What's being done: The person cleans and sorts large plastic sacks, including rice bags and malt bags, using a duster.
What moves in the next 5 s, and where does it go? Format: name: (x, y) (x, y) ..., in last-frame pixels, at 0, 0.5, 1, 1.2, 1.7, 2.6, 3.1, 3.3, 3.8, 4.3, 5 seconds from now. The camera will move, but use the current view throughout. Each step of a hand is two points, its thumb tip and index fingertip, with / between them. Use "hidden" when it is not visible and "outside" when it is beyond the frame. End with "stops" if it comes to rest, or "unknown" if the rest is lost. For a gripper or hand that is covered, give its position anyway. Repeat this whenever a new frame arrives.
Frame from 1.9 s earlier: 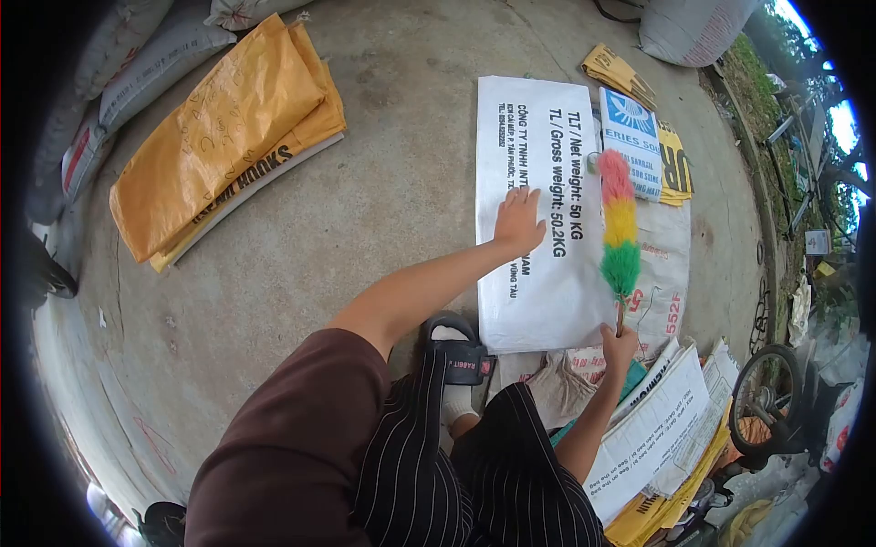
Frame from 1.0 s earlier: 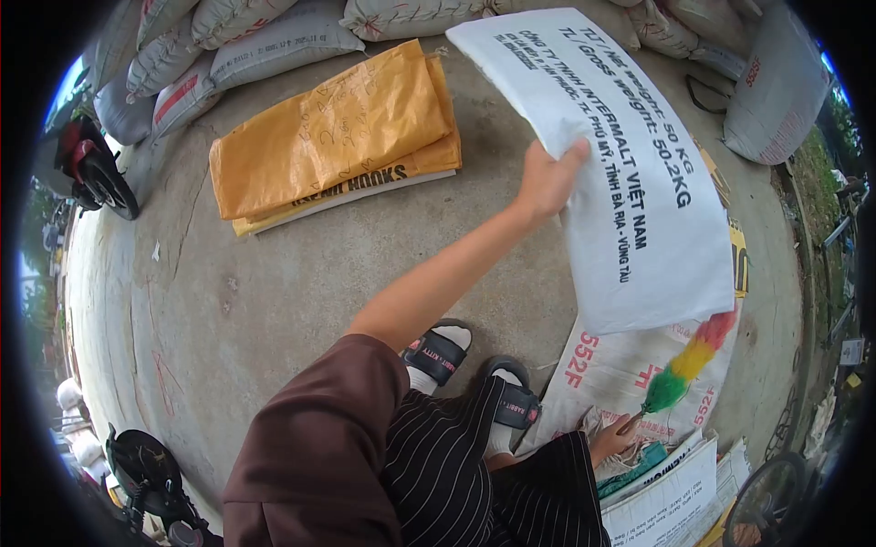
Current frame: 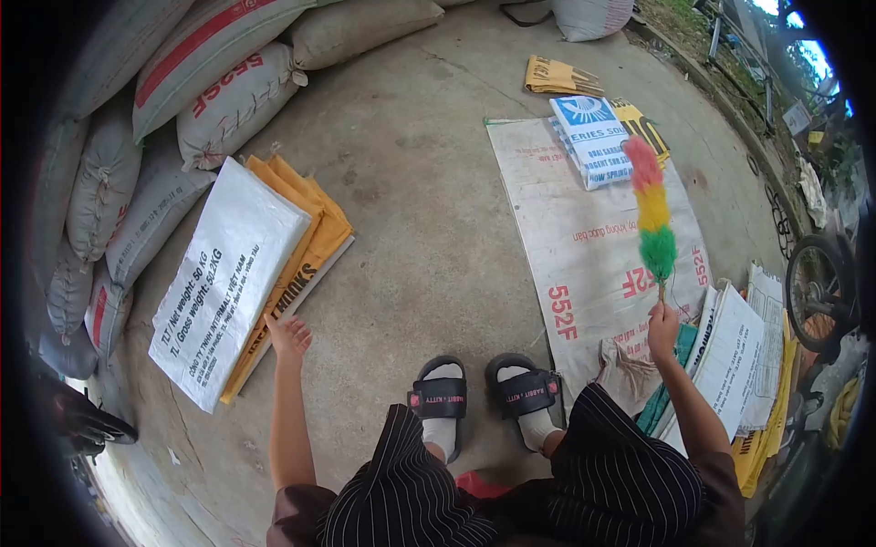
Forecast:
multicolored feather duster: (653, 213) (613, 101) (560, 97) (587, 23) (667, 200) (568, 217) (604, 206) (653, 226) (688, 148) hidden (488, 311)
white malt sack with blue print: (593, 139) (593, 139) (582, 140) (579, 132) (502, 271) (460, 292) (487, 309) (505, 305) (571, 236) (566, 76) (462, 268)
left hand: (267, 313)/(297, 317) (413, 398)/(417, 389) (379, 372)/(378, 361) (427, 355)/(419, 333) (505, 376)/(485, 334) (460, 317)/(445, 306) (557, 354)/(554, 335) (459, 268)/(434, 269) (380, 91)/(389, 93) (131, 222)/(148, 186) (332, 389)/(310, 389)
right hand: (661, 304)/(654, 313) (602, 165)/(615, 171) (621, 155)/(625, 162) (643, 128)/(654, 142) (578, 259)/(571, 269) (558, 302)/(558, 304) (602, 303)/(603, 299) (630, 318)/(632, 312) (704, 253)/(712, 254) (838, 175)/(842, 176) (553, 369)/(576, 331)

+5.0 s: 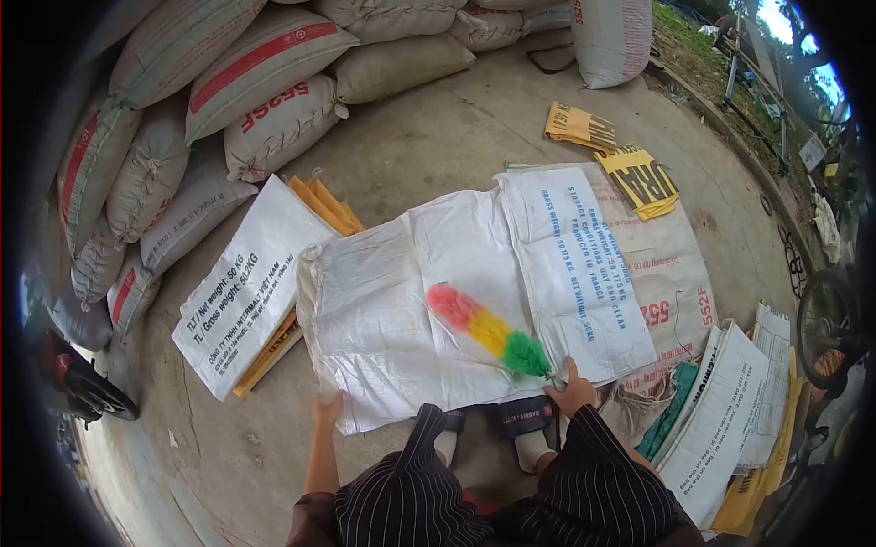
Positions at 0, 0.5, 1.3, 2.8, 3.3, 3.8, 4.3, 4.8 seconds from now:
multicolored feather duster: (493, 335) (636, 243) (439, 373) (553, 249) (662, 273) (694, 315) (647, 330) (625, 333)
white malt sack with blue print: (472, 294) (483, 302) (488, 298) (500, 302) (511, 295) stops
left hand: (343, 394)/(322, 393) (334, 378)/(334, 391) (345, 384)/(337, 389) (347, 408)/(343, 411) (339, 406)/(333, 409) (324, 407)/(316, 412) (312, 408)/(302, 414) unknown
right hand: (549, 392)/(573, 359) (701, 299)/(702, 298) (519, 368)/(530, 367) (566, 317)/(571, 326) (651, 334)/(648, 345) (684, 371)/(678, 382) (665, 392)/(665, 398) (657, 389)/(658, 393)

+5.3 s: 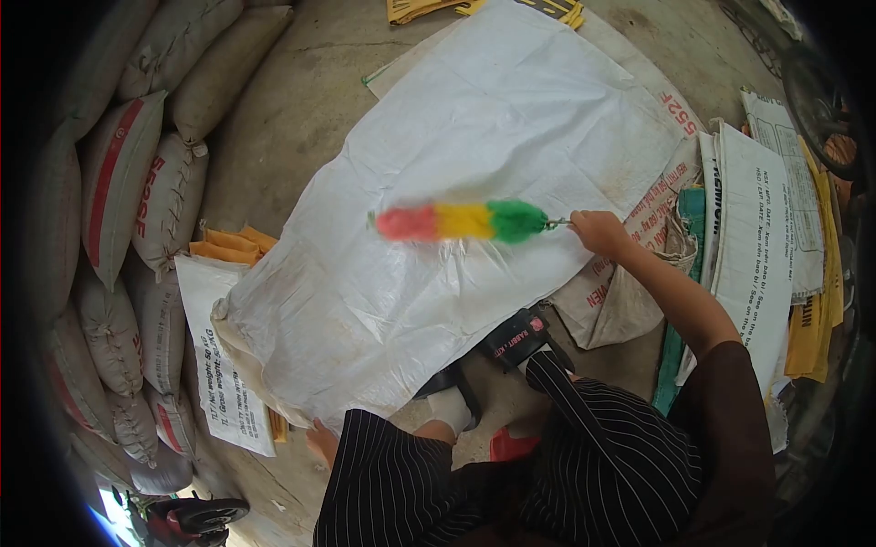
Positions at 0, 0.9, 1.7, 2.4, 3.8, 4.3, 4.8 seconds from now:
multicolored feather duster: (467, 222) (495, 64) (546, 291) hidden hidden (550, 194) (617, 170)
white malt sack with blue print: (452, 205) hidden (410, 222) (238, 388) (477, 224) (455, 231) (446, 228)
right hand: (579, 220)/(588, 221) (545, 128)/(552, 133) (656, 277)/(668, 283) (540, 132)/(561, 144) (741, 176)/(735, 182) (624, 290)/(629, 302) (656, 254)/(655, 260)

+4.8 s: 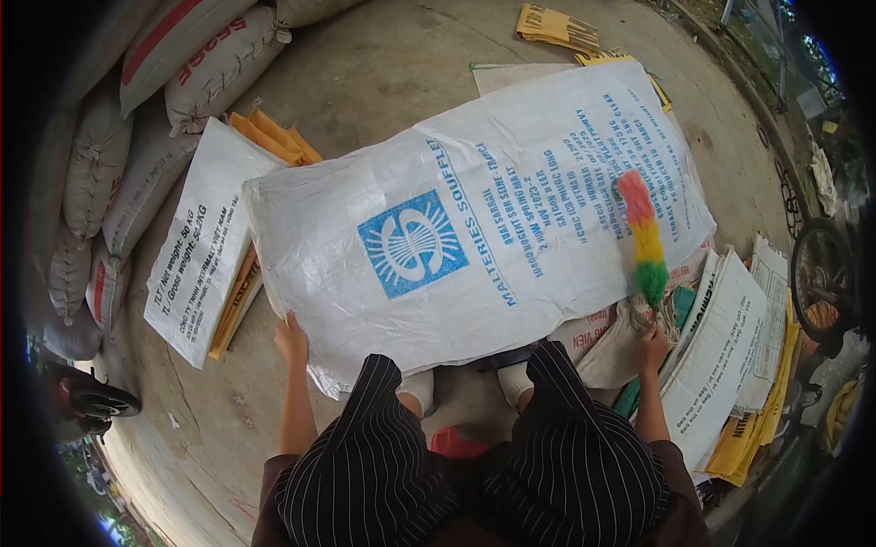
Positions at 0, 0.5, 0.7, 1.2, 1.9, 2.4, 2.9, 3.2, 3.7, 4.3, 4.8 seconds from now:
multicolored feather duster: (646, 246) (480, 172) (515, 152) (612, 153) (641, 134) (650, 213) (567, 275) (729, 286) (707, 263) (666, 188) (471, 231)
white malt sack with blue print: (486, 226) (480, 233) (474, 228) (470, 241) (426, 240) (439, 241) (435, 235) (435, 240) (435, 234) (434, 233) (452, 242)
left hand: (291, 313)/(290, 322) (297, 323)/(290, 332) (296, 325)/(290, 334) (256, 333)/(254, 339) (168, 360)/(166, 368) (187, 353)/(184, 359) (185, 347)/(184, 354) (183, 346)/(181, 353) (185, 348)/(182, 352) (190, 349)/(187, 354) (138, 215)/(157, 194)
right hand: (649, 322)/(645, 328) (538, 236)/(544, 241) (546, 233)/(550, 241) (615, 227)/(615, 236) (647, 194)/(644, 201) (656, 292)/(656, 301) (620, 341)/(624, 347) (684, 342)/(677, 348) (671, 311)/(664, 318) (655, 249)/(649, 258) (531, 304)/(535, 313)

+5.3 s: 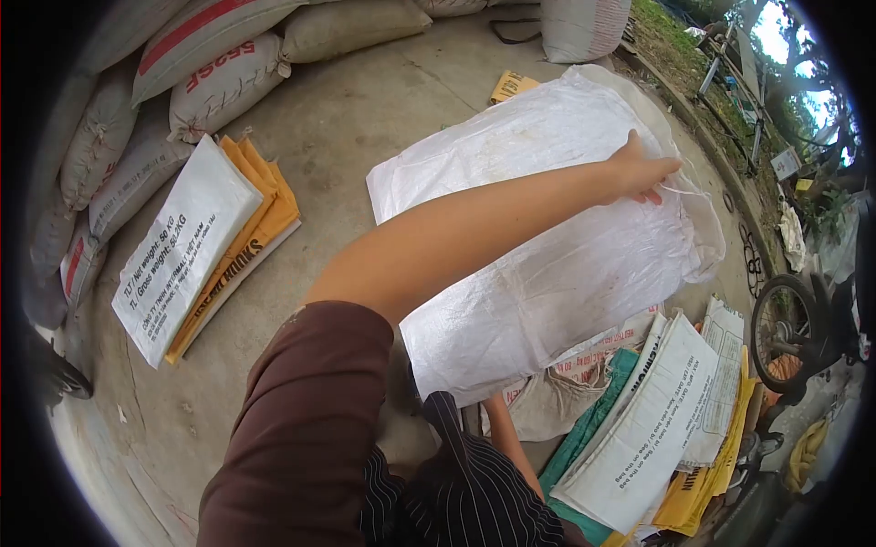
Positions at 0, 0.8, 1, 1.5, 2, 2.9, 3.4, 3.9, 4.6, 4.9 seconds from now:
multicolored feather duster: hidden hidden hidden hidden (502, 353) (535, 243) (413, 219) (538, 232) (458, 278) (425, 282)
white malt sack with blue print: (534, 239) (490, 256) (477, 260) (475, 265) (481, 253) (466, 264) (462, 262) (457, 264) (445, 264) (436, 259)
left hand: (671, 167)/(636, 145) (436, 299)/(417, 299) (420, 296)/(417, 301) (406, 288)/(382, 284) (433, 354)/(447, 329) (393, 302)/(371, 286) (373, 306)/(366, 314) (376, 295)/(371, 295) (355, 258)/(359, 253) (395, 225)/(392, 202)
right hand: (485, 360)/(482, 367) (464, 400)/(456, 405) (459, 407)/(452, 409) (460, 403)/(451, 420) (500, 387)/(491, 400) (542, 335)/(542, 343) (464, 294)/(472, 301) (531, 307)/(531, 316) (480, 363)/(482, 374) (469, 359)/(468, 372)

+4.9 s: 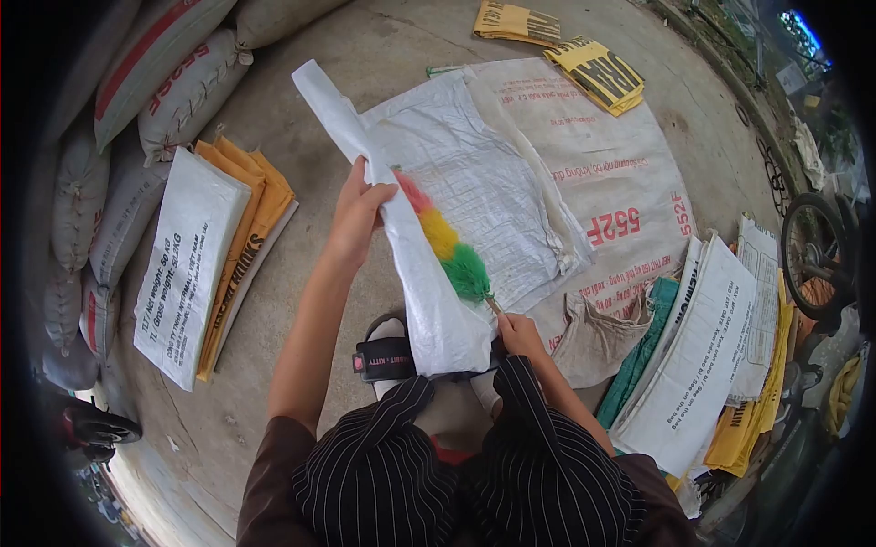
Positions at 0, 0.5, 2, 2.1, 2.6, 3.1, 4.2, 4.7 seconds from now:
multicolored feather duster: (441, 237) (618, 161) (579, 226) (603, 227) (512, 232) (473, 247) (563, 32) outside
white malt sack with blue print: (445, 212) (471, 195) (454, 180) (428, 145) (118, 228) (177, 272) (176, 263) (176, 263)
left hand: (388, 183)/(381, 157) (528, 165)/(497, 139) (434, 181)/(439, 164) (403, 155)/(411, 136) (103, 270)/(108, 265) (189, 297)/(202, 296) (388, 372)/(393, 380) (392, 278)/(396, 290)
right hand: (503, 314)/(504, 327) (590, 278)/(581, 272) (489, 295)/(495, 304) (483, 292)/(490, 300) (434, 277)/(443, 285) (411, 279)/(420, 287) (594, 101)/(595, 105) (522, 33)/(523, 35)

